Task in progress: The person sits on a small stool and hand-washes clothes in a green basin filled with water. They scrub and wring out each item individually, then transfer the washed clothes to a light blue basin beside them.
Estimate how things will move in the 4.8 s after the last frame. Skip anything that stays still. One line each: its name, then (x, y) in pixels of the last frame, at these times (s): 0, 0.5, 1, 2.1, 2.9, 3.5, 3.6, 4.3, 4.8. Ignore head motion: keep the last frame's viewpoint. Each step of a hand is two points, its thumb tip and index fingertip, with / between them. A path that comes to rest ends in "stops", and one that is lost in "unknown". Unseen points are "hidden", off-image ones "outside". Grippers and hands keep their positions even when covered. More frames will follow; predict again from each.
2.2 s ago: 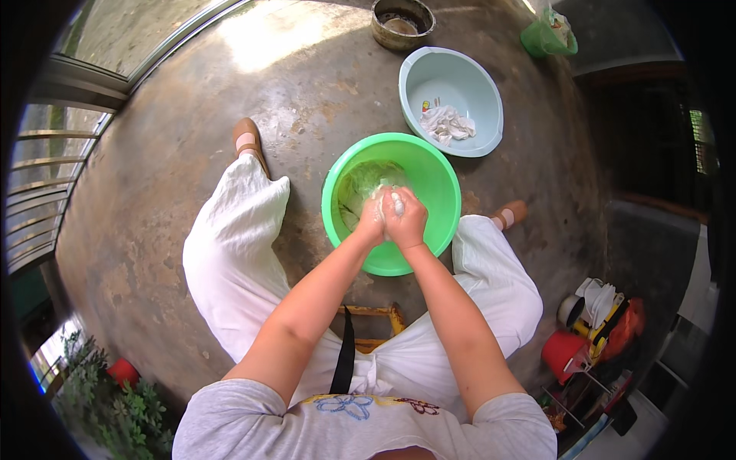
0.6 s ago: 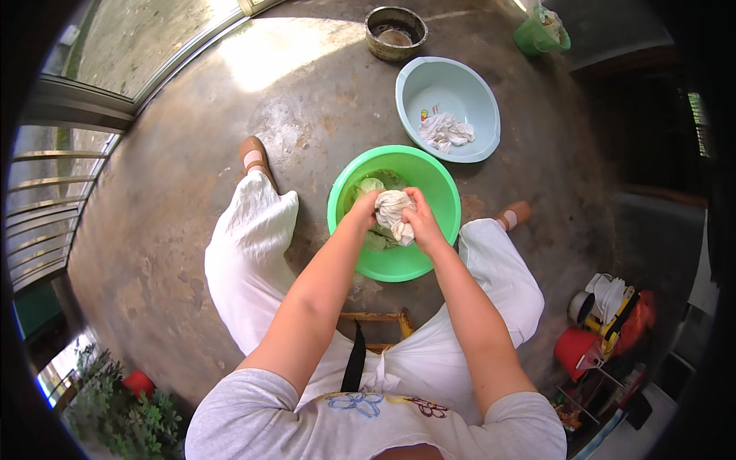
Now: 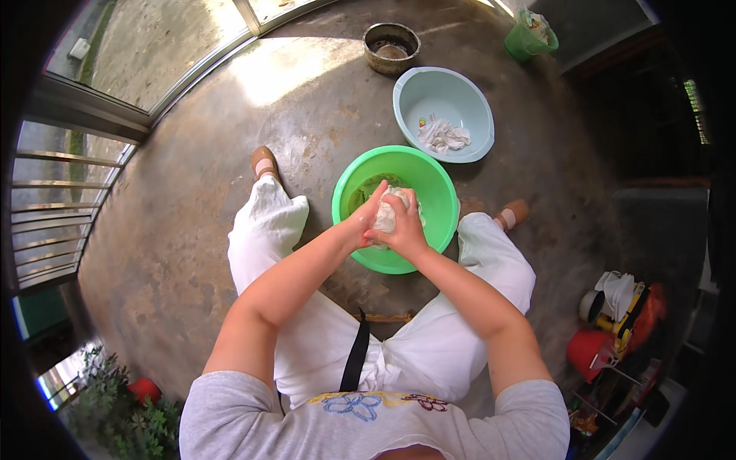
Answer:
small beige garment: (391, 210) (391, 222) (391, 220) (435, 112) stops
cream shirt with a small dark print: (363, 195) (363, 195) (363, 195) (388, 216) (394, 214) (383, 235) (386, 235) (395, 219) (397, 213)
left hand: (385, 184)/(406, 198) (381, 194)/(397, 202) (390, 188)/(386, 193) (376, 225)/(382, 199) (385, 209)/(382, 201) (372, 222)/(369, 213) (375, 214)/(367, 209) (380, 197)/(380, 194) (375, 187)/(400, 193)
right hand: (366, 236)/(384, 197) (383, 199)/(387, 202) (397, 186)/(395, 195) (396, 227)/(402, 204) (409, 214)/(406, 202) (392, 241)/(388, 228) (389, 236)/(391, 225) (405, 231)/(404, 208) (405, 206)/(431, 170)

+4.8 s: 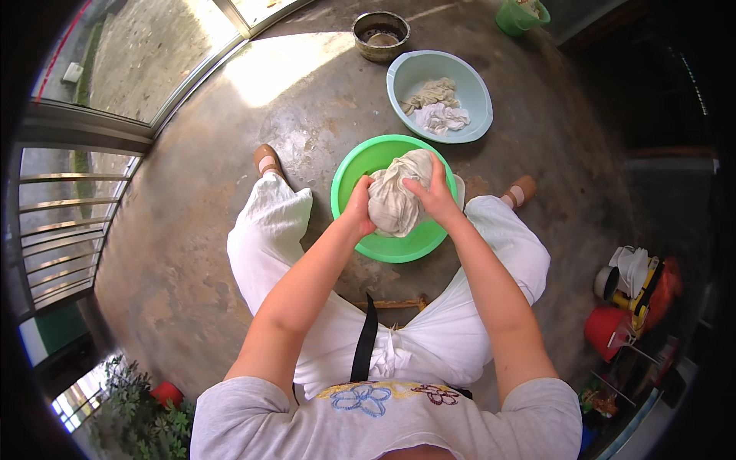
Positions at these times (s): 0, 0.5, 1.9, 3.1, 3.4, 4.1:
cream shirt with a small dark print: (397, 195) (390, 192) (403, 179) (389, 215) (401, 204) (403, 199)
left hand: (374, 172)/(400, 176) (379, 171)/(391, 174) (384, 160)/(375, 148) (371, 200)/(383, 207) (393, 186)/(397, 194) (398, 189)/(399, 178)
right hand: (404, 187)/(428, 150) (379, 191)/(403, 174) (412, 166)/(405, 153) (439, 212)/(440, 208) (446, 214)/(449, 209) (478, 175)/(474, 167)

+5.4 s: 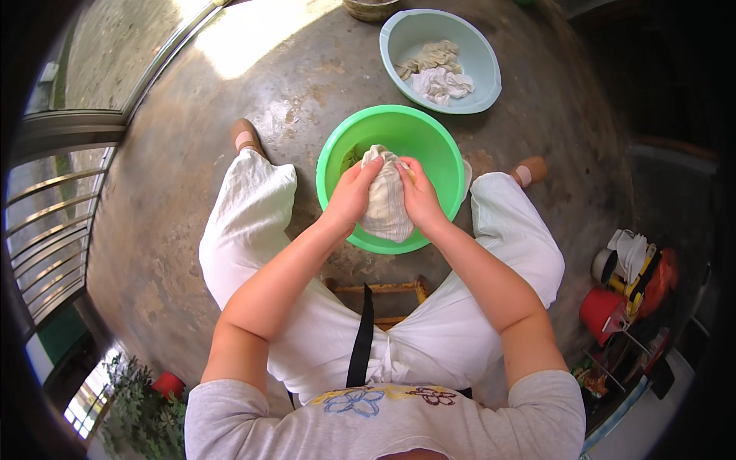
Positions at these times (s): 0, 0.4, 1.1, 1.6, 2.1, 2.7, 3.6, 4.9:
cream shirt with a small dark print: (385, 195) (399, 183) (411, 172) (393, 178) (399, 199) (417, 153) (402, 151) (381, 170)
yellow soap piece: (405, 167) (428, 178) hidden hidden hidden hidden hidden hidden
left hand: (377, 158)/(391, 164) (382, 171)/(374, 157) (409, 180)/(412, 155) (410, 196)/(414, 186) (410, 235)/(428, 227) (398, 203)/(399, 187) (367, 162)/(399, 157) (371, 169)/(394, 171)
right hand: (400, 164)/(393, 165) (428, 139)/(410, 157) (430, 135)/(415, 142) (418, 139)/(394, 142) (396, 177)/(389, 190) (451, 123)/(439, 126) (367, 185)/(359, 164) (371, 178)/(382, 177)

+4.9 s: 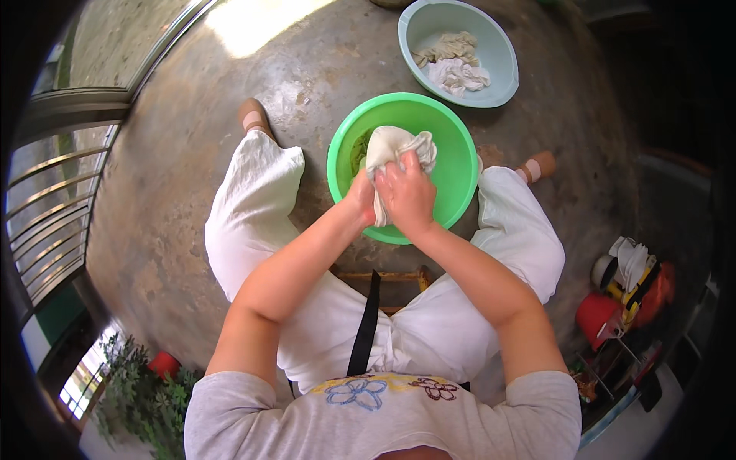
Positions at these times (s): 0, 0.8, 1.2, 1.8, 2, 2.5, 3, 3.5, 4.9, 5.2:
cream shirt with a small dark print: (393, 158) (406, 180) (400, 179) (409, 158) (414, 148) (409, 171) (406, 153) (414, 158) (427, 182) (422, 186)
left hand: (383, 157)/(406, 160) (388, 162)/(415, 171) (399, 176)/(415, 176) (394, 209)/(400, 185) (386, 186)/(384, 170) (393, 182)/(387, 156) (370, 167)/(380, 143) (381, 178)/(379, 147) (364, 163)/(372, 135) (335, 159)/(337, 142)
right hand: (384, 166)/(394, 165) (425, 150)/(428, 129) (422, 139)/(415, 140) (443, 125)/(433, 133) (462, 122)/(447, 129) (449, 143)/(446, 149) (454, 143)/(448, 148) (464, 145)/(466, 139) (516, 167)/(538, 156) (533, 156)/(526, 147)

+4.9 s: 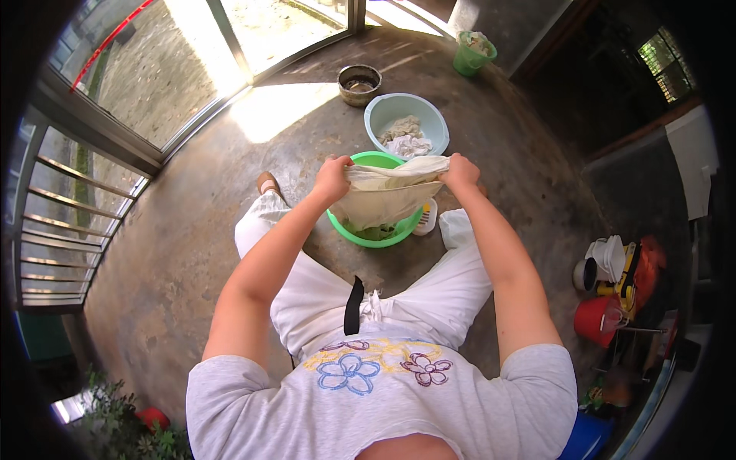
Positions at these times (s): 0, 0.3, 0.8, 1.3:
cream shirt with a small dark print: (385, 192) (382, 191) (383, 168) (381, 166)
left hand: (347, 183)/(350, 165) (331, 178)/(331, 171) (337, 154)/(330, 148) (356, 130)/(363, 138)
right hand: (441, 174)/(454, 164) (443, 159)/(441, 158) (453, 134)/(457, 148) (420, 127)/(420, 143)

